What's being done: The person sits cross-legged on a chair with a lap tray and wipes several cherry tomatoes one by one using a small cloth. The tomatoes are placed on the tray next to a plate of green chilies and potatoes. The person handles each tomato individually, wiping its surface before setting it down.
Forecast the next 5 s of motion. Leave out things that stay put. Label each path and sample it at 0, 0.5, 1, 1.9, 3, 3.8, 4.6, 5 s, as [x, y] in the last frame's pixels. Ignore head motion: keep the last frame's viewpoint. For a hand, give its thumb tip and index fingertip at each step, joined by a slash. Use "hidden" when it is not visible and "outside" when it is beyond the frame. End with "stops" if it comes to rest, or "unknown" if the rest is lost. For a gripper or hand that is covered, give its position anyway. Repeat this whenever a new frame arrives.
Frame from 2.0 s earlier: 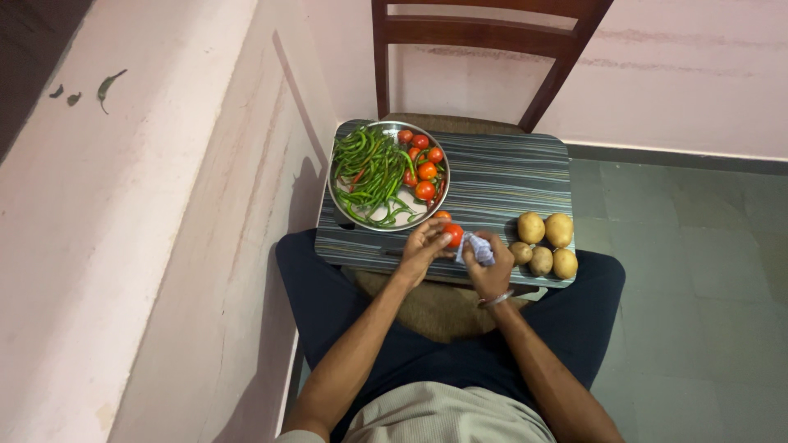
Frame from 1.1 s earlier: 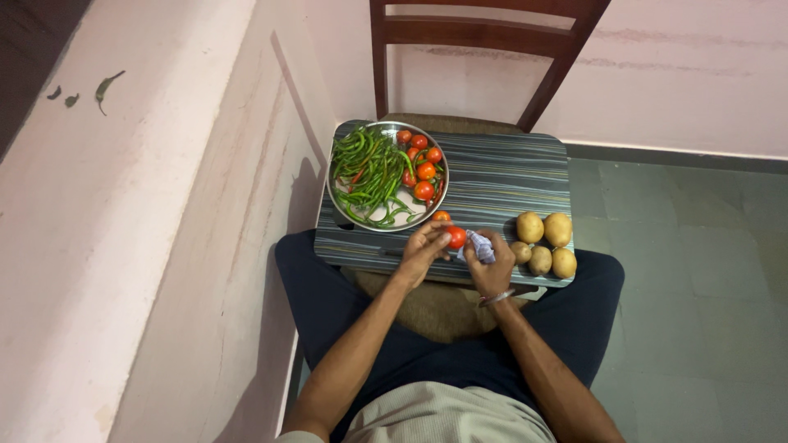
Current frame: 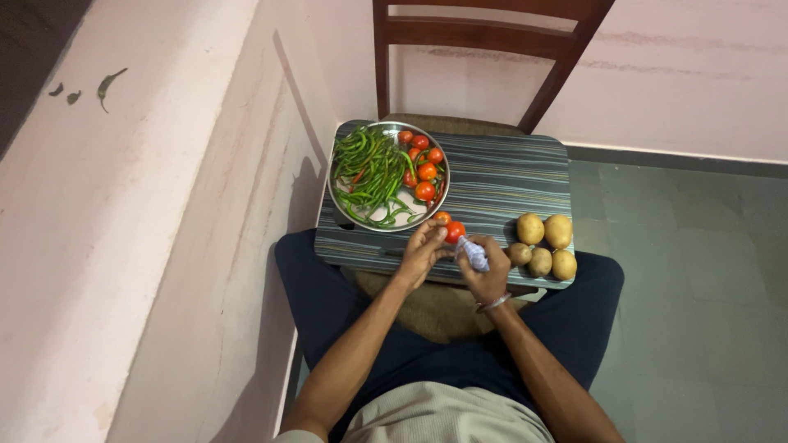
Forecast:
small red tomato: [454, 231] [454, 239] [465, 263] [464, 325] [462, 325] [452, 281] [471, 242] [463, 240]
left hand: [442, 232]/[447, 222] [442, 230]/[457, 227] [460, 250]/[462, 240] [458, 305]/[461, 302] [460, 302]/[461, 300] [456, 272]/[463, 267] [455, 256]/[460, 229] [424, 223]/[423, 210]
right hand: [460, 250]/[468, 241] [469, 243]/[476, 236] [484, 236]/[474, 220] [415, 306]/[434, 287] [416, 308]/[431, 284] [462, 277]/[460, 244] [468, 255]/[477, 242] [459, 251]/[472, 233]

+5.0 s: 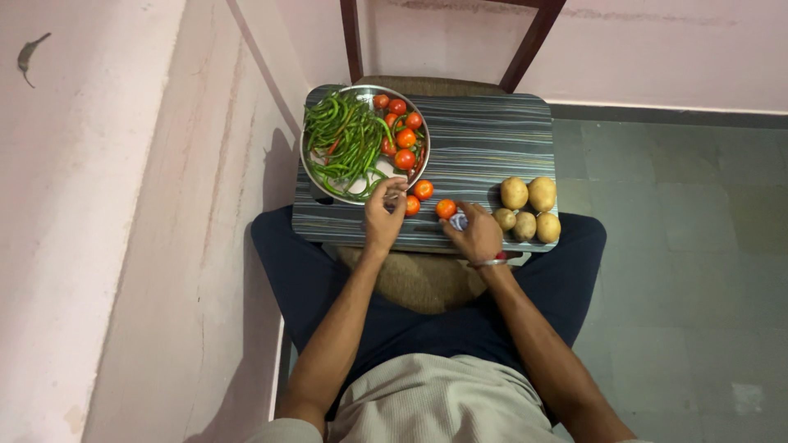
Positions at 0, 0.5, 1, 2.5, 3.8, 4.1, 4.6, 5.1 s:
small blue-white checked cloth: [458, 220] [446, 220] [446, 221] [484, 214] [461, 222] [460, 224] [451, 233] [452, 236]
small orange-red tomato: [404, 159] [404, 159] [404, 159] [400, 156] [434, 214] stops
left hand: [404, 194]/[403, 180] [397, 193]/[397, 180] [400, 194]/[400, 182] [413, 164]/[388, 148] [443, 216]/[444, 203] [435, 210]/[438, 210] [426, 204]/[435, 214] [433, 210]/[441, 219]
right hand: [442, 221]/[454, 202] [430, 220]/[440, 198] [427, 225]/[444, 196] [462, 205]/[484, 193] [452, 223]/[459, 208] [451, 226]/[456, 211] [443, 237]/[446, 220] [444, 239]/[447, 222]

